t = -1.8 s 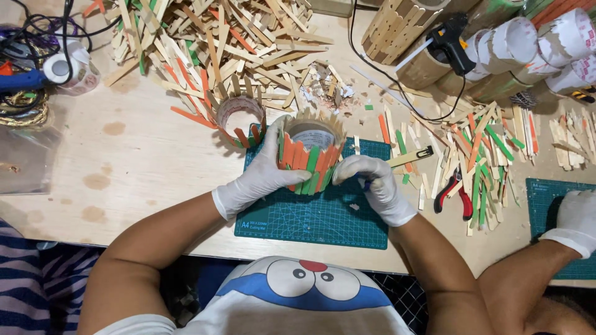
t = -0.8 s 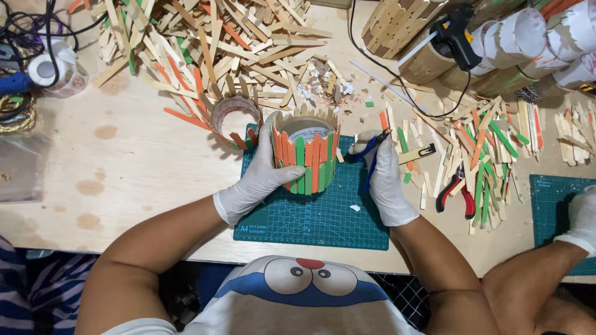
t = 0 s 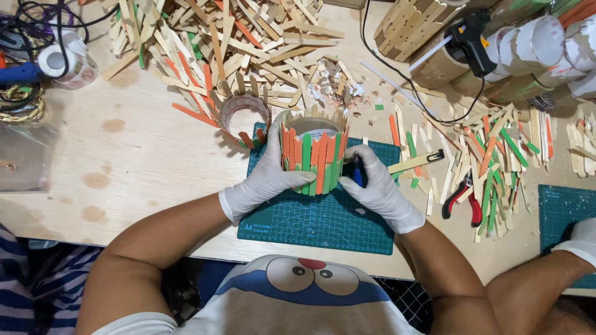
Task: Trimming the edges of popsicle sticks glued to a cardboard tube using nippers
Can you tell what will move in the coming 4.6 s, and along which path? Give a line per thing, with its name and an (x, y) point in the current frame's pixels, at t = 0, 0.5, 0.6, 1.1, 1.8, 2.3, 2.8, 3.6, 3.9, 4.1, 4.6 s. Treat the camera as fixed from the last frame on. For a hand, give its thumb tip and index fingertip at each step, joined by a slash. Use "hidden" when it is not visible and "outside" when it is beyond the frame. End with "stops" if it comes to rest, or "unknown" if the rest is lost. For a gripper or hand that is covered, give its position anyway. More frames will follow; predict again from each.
cardboard tube covered in orange, green and plain popsicle sticks: (313, 154) (318, 162) stops
blue-handled nippers: (358, 170) (365, 176) (367, 175) (391, 185) (372, 160) (369, 154) (364, 158) (356, 156) (356, 156) (355, 155) (352, 151)
left hand: (317, 176)/(282, 114) (322, 189)/(302, 120) (321, 188)/(300, 120) (316, 191)/(296, 124) stops
right hand: (334, 178)/(343, 152) (350, 184)/(349, 166) (349, 183)/(347, 165) (376, 198)/(361, 179) (373, 182)/(345, 151) (363, 173)/(345, 149) (367, 181)/(346, 161) (362, 165)/(351, 137) (360, 171)/(347, 139) (359, 167)/(348, 139) (359, 164)/(360, 137)

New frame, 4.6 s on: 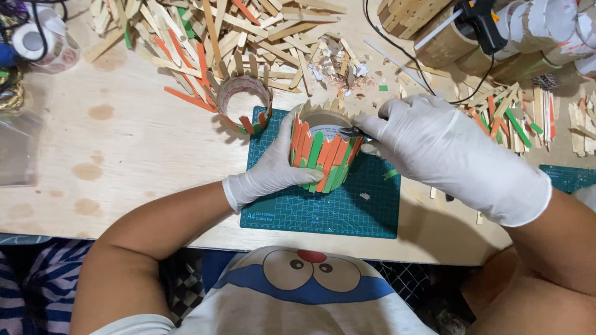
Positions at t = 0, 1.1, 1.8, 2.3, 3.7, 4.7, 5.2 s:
blue-handled nippers: (359, 134) (355, 137) (352, 135) (358, 133) (359, 122) (363, 128) (362, 127)
right hand: (367, 148)/(368, 120) (360, 155)/(371, 129) (356, 144)/(371, 122) (351, 154)/(389, 126) (355, 135)/(383, 119) (367, 141)/(383, 123) (366, 141)/(382, 120)

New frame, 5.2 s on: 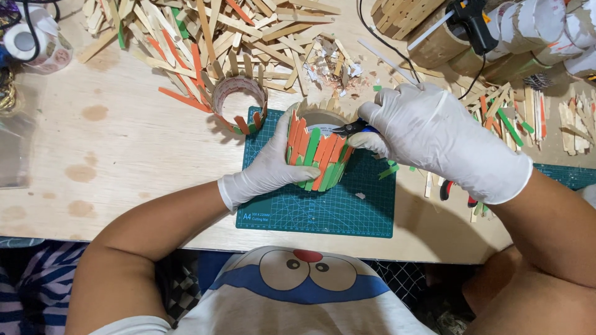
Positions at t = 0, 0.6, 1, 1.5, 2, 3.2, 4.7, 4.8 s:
cardboard tube covered in orange, green and plain popsicle sticks: (320, 149) (319, 148) (320, 147) (320, 148) (322, 148) (320, 148) (339, 159) (337, 155)
blue-handled nippers: (357, 128) (355, 130) (356, 130) (357, 130) (354, 132) (350, 130) (407, 137) (405, 131)
left hand: (319, 176)/(298, 106) (318, 174)/(297, 105) (318, 174)/(296, 105) (319, 174)/(299, 105) (318, 174)/(298, 104) (322, 179)/(302, 108) (343, 191)/(325, 107) (343, 179)/(322, 102)
right hand: (360, 142)/(376, 121) (351, 147)/(378, 123) (354, 145)/(380, 121) (353, 146)/(376, 123) (351, 148)/(381, 123) (354, 142)/(370, 123) (426, 116)/(392, 133) (421, 113)/(393, 125)

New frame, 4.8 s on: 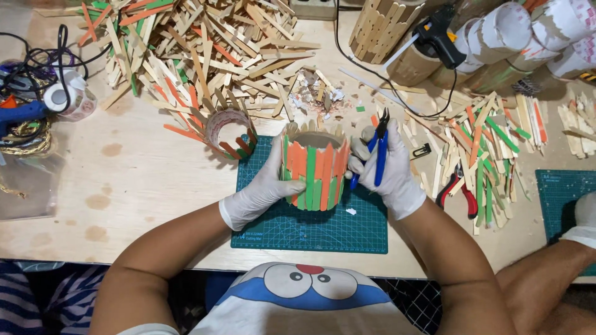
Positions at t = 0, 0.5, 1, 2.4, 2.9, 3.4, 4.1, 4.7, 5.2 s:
cardboard tube covered in orange, green and plain popsicle sticks: (314, 168) (314, 173) (311, 169) (308, 165) (307, 165) (304, 160) (304, 156) stops
blue-handled nippers: (379, 142) (376, 156) (375, 172) (363, 203) (361, 201) (360, 199) (359, 204) (366, 198) (366, 196)
left hand: (312, 189)/(296, 122) (305, 196)/(300, 130) (303, 196)/(297, 131) (302, 186)/(289, 122) (283, 149)/(294, 129) (284, 150)/(293, 130) (281, 152)/(290, 130) (286, 162)/(280, 120) (288, 160)/(280, 119)
right hand: (393, 125)/(365, 138) (391, 135)/(369, 154) (398, 162)/(360, 177) (352, 197)/(361, 173) (352, 213)/(355, 193) (350, 199)/(395, 169) (343, 229)/(356, 168) (350, 207)/(360, 173) (359, 215)/(361, 169)

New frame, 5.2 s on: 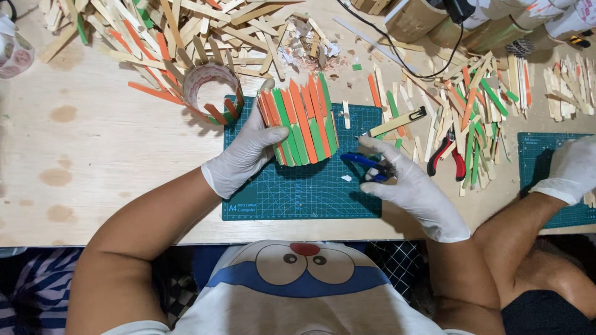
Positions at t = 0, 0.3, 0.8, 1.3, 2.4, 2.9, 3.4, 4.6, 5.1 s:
cardboard tube covered in orange, green and plain popsicle sticks: (299, 122) (298, 123) (298, 125) (304, 125) (310, 125) (311, 124) (317, 137) (313, 131) (307, 130)
blue-handled nippers: (369, 166) (367, 173) (355, 189) (322, 189) (321, 188) (340, 193) (357, 180) (365, 168) (363, 167)
left hand: (287, 129)/(272, 80) (288, 132)/(272, 80) (294, 144)/(258, 69) (301, 155)/(265, 76) (313, 160)/(278, 82) (309, 166)/(275, 83) (318, 172)/(298, 98) (310, 165)/(283, 92) (309, 171)/(280, 100)
right hand: (362, 186)/(363, 137) (355, 202)/(353, 150) (340, 200)/(340, 172) (323, 200)/(302, 163) (331, 198)/(309, 166) (362, 210)/(315, 171) (340, 200)/(361, 170) (357, 186)/(361, 151) (366, 186)/(351, 144)

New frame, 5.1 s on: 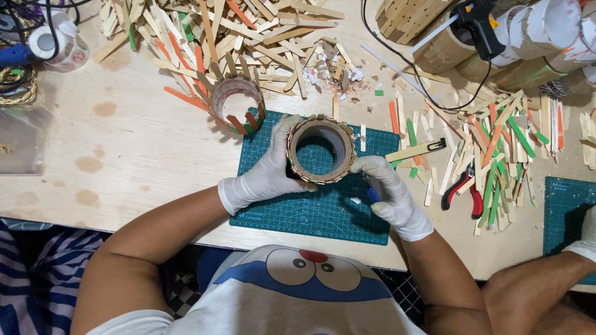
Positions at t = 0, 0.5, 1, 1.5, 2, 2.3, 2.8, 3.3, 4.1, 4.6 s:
cardboard tube covered in orange, green and plain popsicle sticks: (320, 150) (325, 157) (322, 145) (320, 146) (317, 137) (311, 139) (308, 145) (311, 153) (315, 150) (318, 150)
blue-handled nippers: (372, 193) (380, 187) (381, 182) (349, 219) (367, 227) (381, 195) (372, 166) (378, 178) (370, 212) (341, 225)
left hand: (317, 189)/(298, 118) (320, 197)/(305, 120) (321, 177)/(299, 110) (326, 171)/(301, 115) (317, 179)/(292, 102) (304, 165)/(285, 97) (295, 148)/(301, 108) (302, 170)/(303, 114) (313, 187)/(294, 106) (320, 191)/(302, 111)
right hand: (373, 213)/(363, 168) (400, 208)/(364, 167) (393, 209)/(366, 168) (348, 229)/(331, 205) (375, 244)/(354, 207) (379, 208)/(382, 166) (362, 170)/(361, 158) (387, 190)/(369, 169) (394, 229)/(354, 197) (347, 229)/(325, 206)

